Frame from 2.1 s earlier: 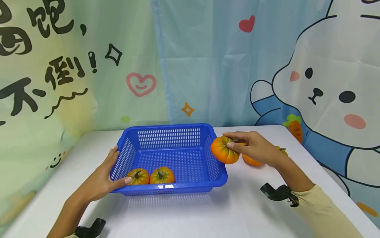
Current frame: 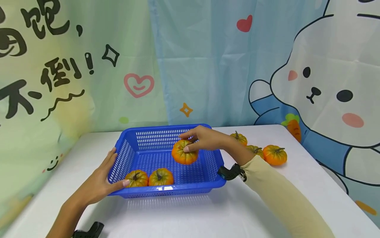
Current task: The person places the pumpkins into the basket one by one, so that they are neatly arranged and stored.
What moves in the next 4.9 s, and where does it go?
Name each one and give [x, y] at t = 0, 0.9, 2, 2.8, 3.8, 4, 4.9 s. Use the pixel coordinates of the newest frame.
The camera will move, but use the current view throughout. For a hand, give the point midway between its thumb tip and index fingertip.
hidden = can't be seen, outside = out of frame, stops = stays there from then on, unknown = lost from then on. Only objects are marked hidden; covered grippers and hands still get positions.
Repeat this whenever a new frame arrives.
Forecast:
small orange pumpkin: [185, 153] [187, 169] [186, 177] stops
right hand: [187, 144] [186, 161] [185, 175] [185, 152] [210, 131] [216, 130] [241, 124]

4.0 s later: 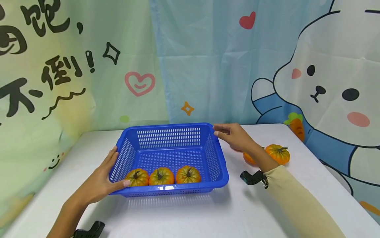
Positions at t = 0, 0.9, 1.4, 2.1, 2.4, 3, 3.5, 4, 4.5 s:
small orange pumpkin: [239, 140] [239, 140] [238, 140] [234, 142] [232, 142] [228, 135] [223, 128] [220, 122] [206, 123]
right hand: [218, 129] [244, 124] [244, 134] [237, 135] [236, 134] [233, 127] [228, 120] [225, 114] [211, 115]

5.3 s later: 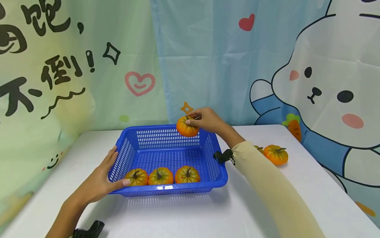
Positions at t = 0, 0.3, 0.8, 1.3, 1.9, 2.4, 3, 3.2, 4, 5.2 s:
small orange pumpkin: [188, 127] [181, 133] [170, 147] [159, 155] [148, 161] [149, 162] [148, 162] [145, 161] [142, 160] [142, 160]
right hand: [192, 119] [184, 125] [171, 139] [159, 147] [150, 152] [154, 153] [158, 153] [155, 152] [151, 146] [179, 133]

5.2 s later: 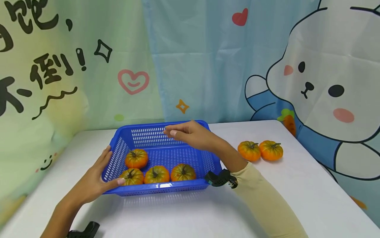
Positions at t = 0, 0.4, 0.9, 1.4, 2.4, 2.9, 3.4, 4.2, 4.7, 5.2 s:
small orange pumpkin: [249, 151] [249, 151] [249, 151] [249, 151] [242, 153] [236, 154] [227, 142] [212, 124] [201, 123] [188, 124]
right hand: [173, 131] [199, 125] [230, 130] [251, 132] [244, 142] [239, 143] [233, 133] [219, 116] [208, 114] [194, 116]

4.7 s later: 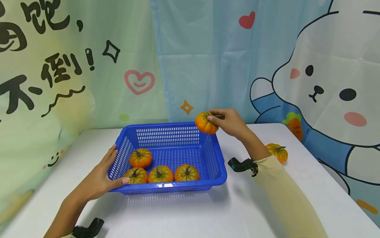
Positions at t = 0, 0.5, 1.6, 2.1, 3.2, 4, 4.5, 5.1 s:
small orange pumpkin: [207, 123] [193, 124] [175, 136] [170, 146] [171, 158] [164, 157] stops
right hand: [213, 115] [199, 117] [178, 128] [173, 139] [177, 150] [173, 148] [172, 145] [184, 138]

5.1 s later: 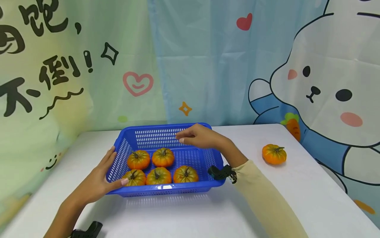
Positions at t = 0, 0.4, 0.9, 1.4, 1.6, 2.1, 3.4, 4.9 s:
small orange pumpkin: [274, 155] [274, 155] [274, 155] [274, 155] [274, 155] [274, 155] [272, 155] [244, 155]
right hand: [183, 139] [191, 140] [206, 141] [233, 138] [244, 137] [272, 132] [278, 145] [249, 145]

